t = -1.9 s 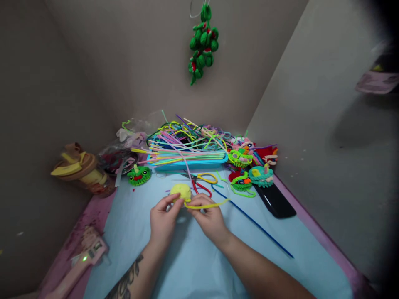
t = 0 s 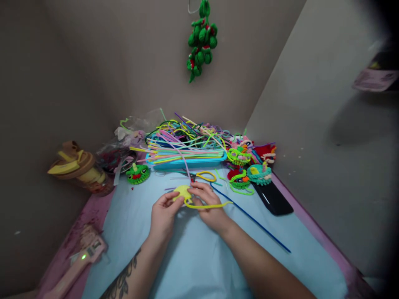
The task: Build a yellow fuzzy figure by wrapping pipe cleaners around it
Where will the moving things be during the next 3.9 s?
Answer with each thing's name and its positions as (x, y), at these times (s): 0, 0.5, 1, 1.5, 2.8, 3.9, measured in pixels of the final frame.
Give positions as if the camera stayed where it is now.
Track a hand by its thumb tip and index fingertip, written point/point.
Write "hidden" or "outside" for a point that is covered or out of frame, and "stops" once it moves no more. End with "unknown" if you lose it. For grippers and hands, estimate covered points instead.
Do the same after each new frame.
yellow fuzzy pipe cleaner figure: (183, 194) (177, 191) (180, 192) (182, 192) (191, 190) (183, 203)
left hand: (184, 198)/(179, 194) (181, 198)/(177, 195) (185, 202)/(180, 200) (185, 201)/(180, 197) (185, 199)/(181, 190) (188, 212)/(190, 194)
right hand: (194, 200)/(187, 192) (191, 199)/(190, 197) (191, 199)/(189, 198) (190, 197)/(190, 201) (197, 191)/(196, 198) (191, 203)/(191, 203)

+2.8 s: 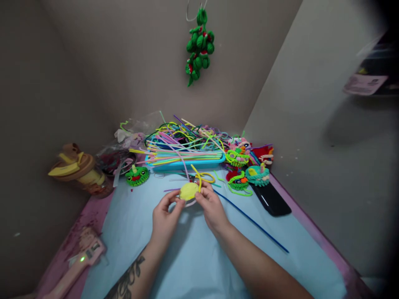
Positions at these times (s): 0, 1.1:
yellow fuzzy pipe cleaner figure: (190, 192) (181, 204)
left hand: (184, 200)/(180, 191) (187, 213)/(188, 195)
right hand: (196, 192)/(194, 199) (190, 204)/(190, 205)

